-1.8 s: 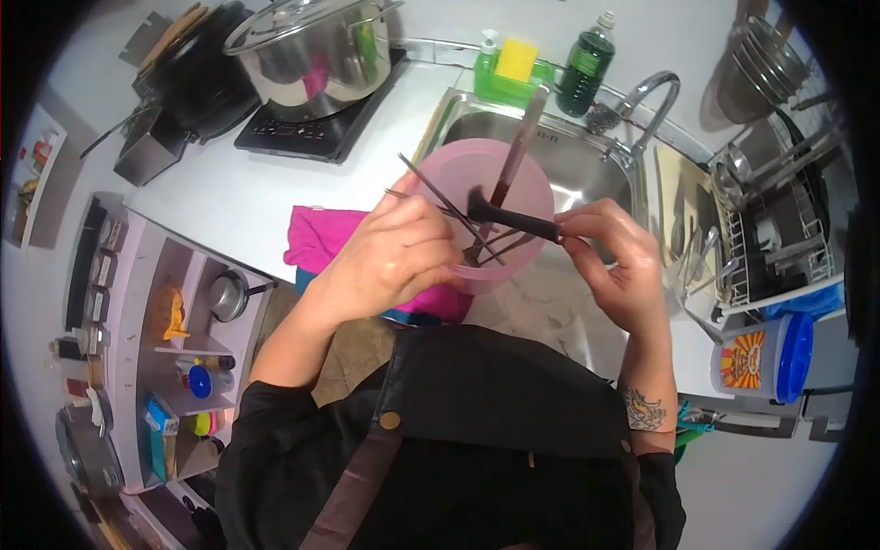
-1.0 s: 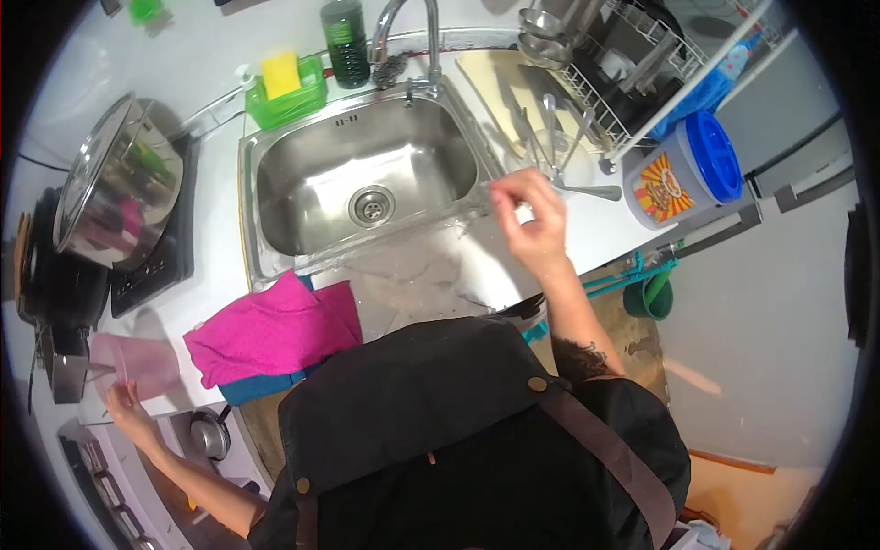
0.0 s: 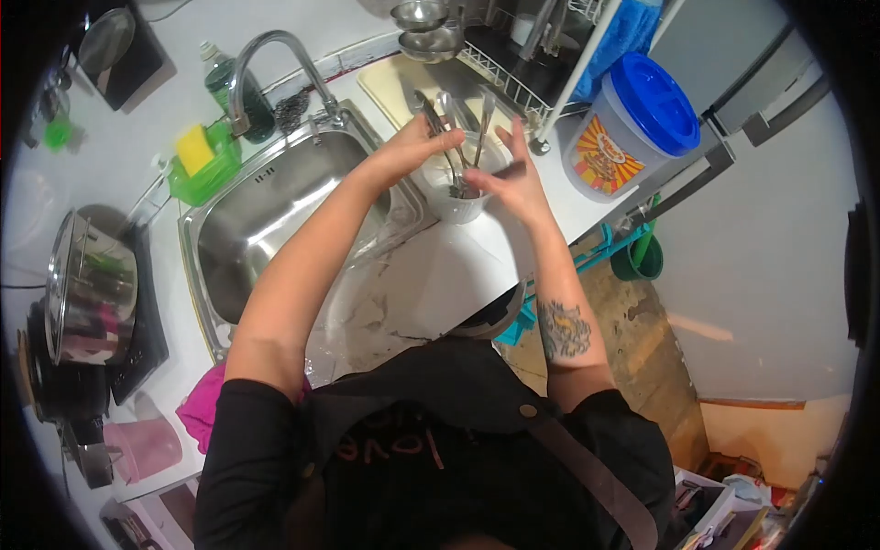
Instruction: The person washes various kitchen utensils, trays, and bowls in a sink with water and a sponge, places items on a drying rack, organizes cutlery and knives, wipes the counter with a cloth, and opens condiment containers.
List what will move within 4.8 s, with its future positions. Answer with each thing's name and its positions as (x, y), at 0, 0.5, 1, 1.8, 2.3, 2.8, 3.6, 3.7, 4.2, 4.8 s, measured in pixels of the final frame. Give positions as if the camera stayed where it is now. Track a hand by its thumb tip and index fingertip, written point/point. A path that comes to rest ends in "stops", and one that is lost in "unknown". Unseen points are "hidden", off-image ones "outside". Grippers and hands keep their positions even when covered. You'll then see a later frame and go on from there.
clear plastic cup: (458, 186) (473, 185) (494, 170) (523, 164) (544, 164) stops
bunch of metal cutlery: (458, 144) (494, 148) (519, 132) (566, 159) (591, 170) stops
cream plastic tray: (426, 99) (426, 99) (426, 99) (426, 99) (426, 99) (435, 106) (416, 128) (417, 127) (410, 128) (388, 182)
small gray-handled knife: (421, 114) (421, 114) (421, 114) (421, 114) (421, 114) (421, 114) (377, 124) (377, 119) (385, 115) (398, 157)
steel cleaver: (450, 99) (450, 99) (450, 99) (450, 99) (450, 99) (450, 99) (421, 122) (422, 122) (425, 114) (421, 153)
steel chef's knife: hidden hidden hidden (485, 96) (485, 96) (485, 96) (458, 122) (458, 124) (457, 126) (453, 177)
left hand: (464, 138)/(441, 109) (475, 209)/(472, 165) (485, 195)/(486, 188) (259, 384)/(236, 347) (351, 257)/(346, 233) (419, 164)/(416, 161) (392, 169)/(371, 154) (415, 150)/(377, 129) (436, 165)/(387, 125) (454, 217)/(411, 166)
right hand: (469, 173)/(521, 125) (485, 124)/(484, 128) (501, 122)/(511, 130) (550, 174)/(566, 158) (534, 197)/(567, 185) (535, 192)/(563, 176) (559, 196)/(579, 191) (555, 202)/(573, 193) (481, 175)/(498, 159) (453, 249)/(465, 237)

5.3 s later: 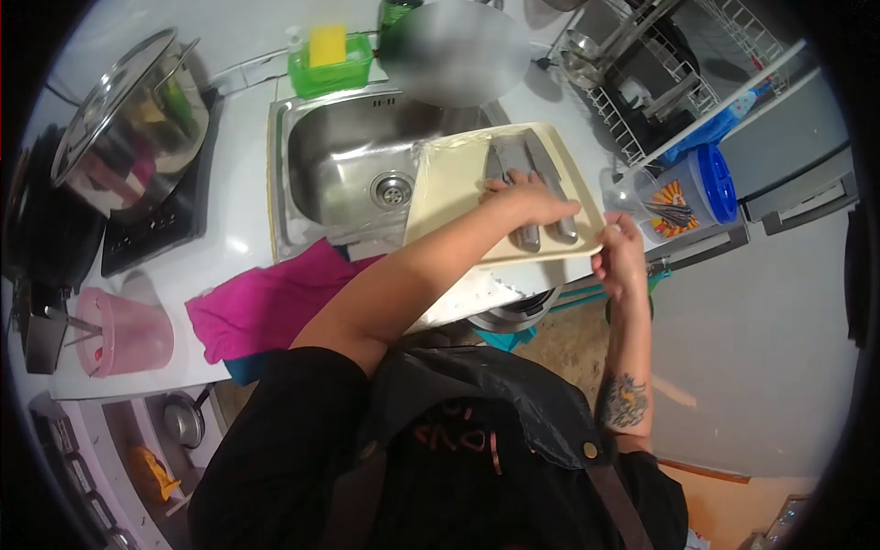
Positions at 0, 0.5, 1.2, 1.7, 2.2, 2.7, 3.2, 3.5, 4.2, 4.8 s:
cream plastic tray: (502, 195) (477, 175) (515, 192) (552, 168) (565, 138) (574, 122) (587, 133) (578, 111) (603, 156) hidden
small gray-handled knife: (498, 168) (498, 167) (499, 167) (528, 173) (535, 136) (550, 118) hidden hidden hidden hidden
steel cleaver: (517, 179) (518, 175) (520, 170) (542, 158) (550, 126) (565, 118) hidden hidden hidden hidden
steel chef's knife: (550, 184) (550, 186) (549, 188) (563, 174) (569, 142) (581, 129) hidden hidden hidden hidden
magenta cloth: (268, 302) (268, 302) (268, 302) (268, 302) (268, 302) (268, 302) (268, 302) (268, 302) (316, 288) (284, 305)
dark blue cloth: (252, 367) (252, 367) (252, 367) (252, 367) (252, 367) (252, 367) (252, 367) (252, 367) (302, 349) (300, 365)
left hand: (574, 208)/(528, 175) (528, 158)/(523, 174) (565, 227)/(531, 179) (482, 183)/(466, 169) (501, 139)/(484, 129) (527, 129)/(514, 121) (567, 129)/(561, 131) (572, 144)/(558, 131) (329, 270)/(280, 249) (297, 459)/(291, 455)
right hand: (600, 229)/(601, 221) (564, 149)/(569, 150) (608, 247)/(606, 231) (603, 236)/(601, 230) (639, 223)/(662, 208) (643, 216)/(650, 215) (637, 208)/(642, 206) (632, 200)/(648, 189) (448, 237)/(436, 228) (308, 311)/(288, 292)

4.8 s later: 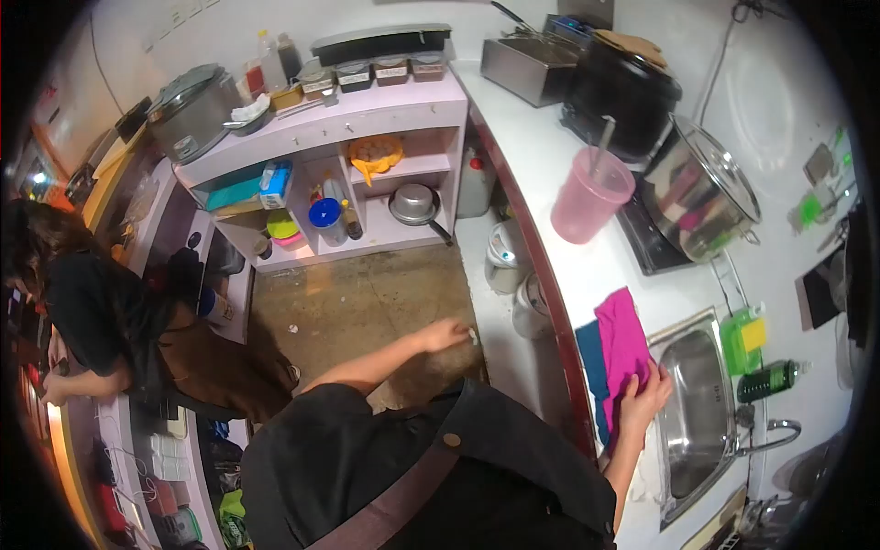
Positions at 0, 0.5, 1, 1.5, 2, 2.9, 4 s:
magenta cloth: (623, 355) (603, 325) stops
left hand: (462, 343)/(459, 335) (336, 371)/(332, 372) (328, 399)/(323, 400) (295, 280)/(294, 283) (237, 125)/(227, 122) (254, 202)/(256, 201) (293, 233)/(294, 237)
right hand: (635, 377)/(649, 363) (491, 367)/(491, 358) (477, 325)/(479, 324) (439, 246)/(440, 245) (350, 183)/(351, 182) (366, 224)/(373, 226) (368, 260)/(378, 266)

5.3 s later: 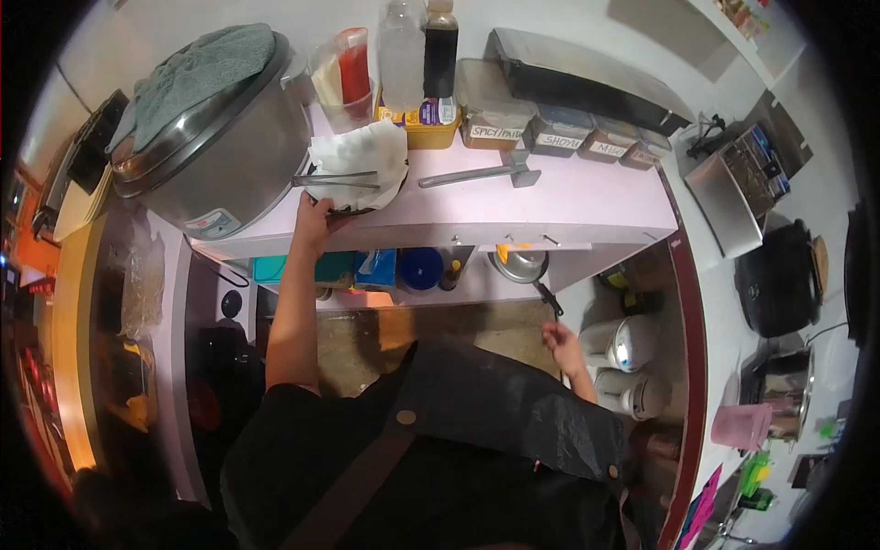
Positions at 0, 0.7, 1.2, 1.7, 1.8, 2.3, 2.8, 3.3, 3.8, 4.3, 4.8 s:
black bowl: (355, 186) (578, 344) (673, 507) (703, 534) (710, 535) (710, 537) (713, 514) (697, 501) stops
white paper towel: (357, 162) (592, 329) (670, 499) (700, 530) (705, 533) (711, 525) (727, 501) (703, 508) (696, 510) (703, 503) outside
small metal tongs: (335, 180) (585, 306) (701, 495) outside outside (720, 539) (719, 517) (703, 506) (708, 501) (699, 506) (690, 511)
left hand: (332, 198)/(321, 186) (558, 333)/(574, 305) (680, 493)/(693, 479) (706, 520)/(714, 513) (712, 521)/(723, 512) (713, 535)/(727, 521) (728, 512)/(735, 503) (717, 519)/(721, 505) (709, 514)/(710, 515) (710, 513)/(713, 515) outside
right hand: (546, 336)/(543, 331) (582, 347)/(602, 326) (689, 509)/(692, 503) outside outside (716, 538)/(714, 536) (714, 517)/(713, 515) (693, 508)/(693, 507) (700, 507)/(702, 506) (699, 504)/(703, 500) outside

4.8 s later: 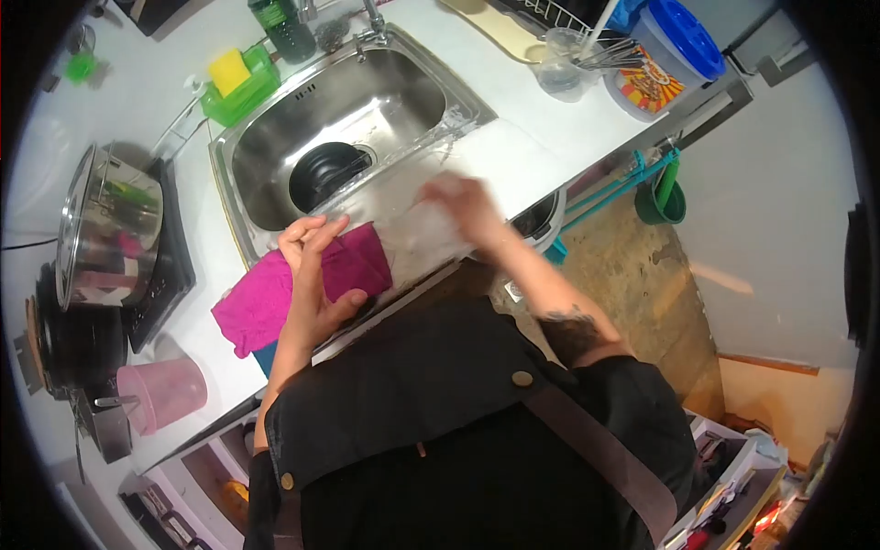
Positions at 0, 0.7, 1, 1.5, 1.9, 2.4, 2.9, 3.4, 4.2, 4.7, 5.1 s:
white paper towel: (417, 277) (617, 192) hidden hidden hidden hidden hidden hidden hidden hidden hidden
left hand: (370, 290)/(344, 225) (285, 311)/(273, 293) (301, 324)/(288, 308) (259, 390)/(249, 380) (276, 438)/(271, 429) (385, 501)/(388, 501) (391, 509)/(396, 509) outside outside outside outside
right hand: (432, 193)/(421, 188) (619, 183)/(615, 177) (548, 246)/(543, 254) (490, 234)/(491, 241) unknown

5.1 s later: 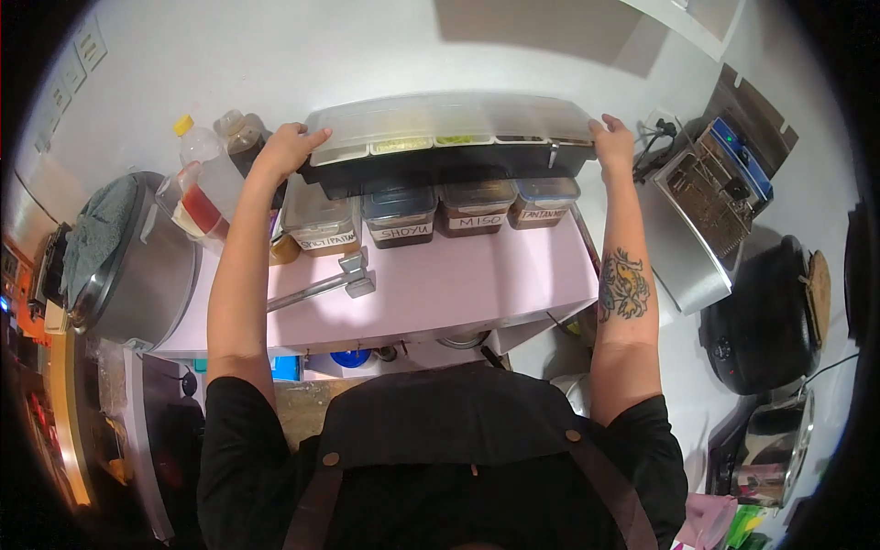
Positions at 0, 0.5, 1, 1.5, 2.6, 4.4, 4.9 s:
long translucent condiment tray lid: (451, 121) (453, 99) (456, 94) (457, 94) (461, 93) (446, 107) (514, 130)
small metal spoon: (553, 155) (553, 155) (554, 153) (572, 141) (570, 127) (661, 205) hidden
left hand: (330, 129)/(301, 129) (307, 119)/(305, 109) (303, 114)/(301, 108) (303, 113)/(300, 109) (301, 112)/(299, 107) (293, 130)/(294, 107) unknown
right hand: (591, 121)/(603, 116) (597, 98)/(600, 93) (552, 135)/(564, 137) (586, 144)/(596, 147) (589, 146)/(589, 141) (686, 252)/(686, 257) unknown

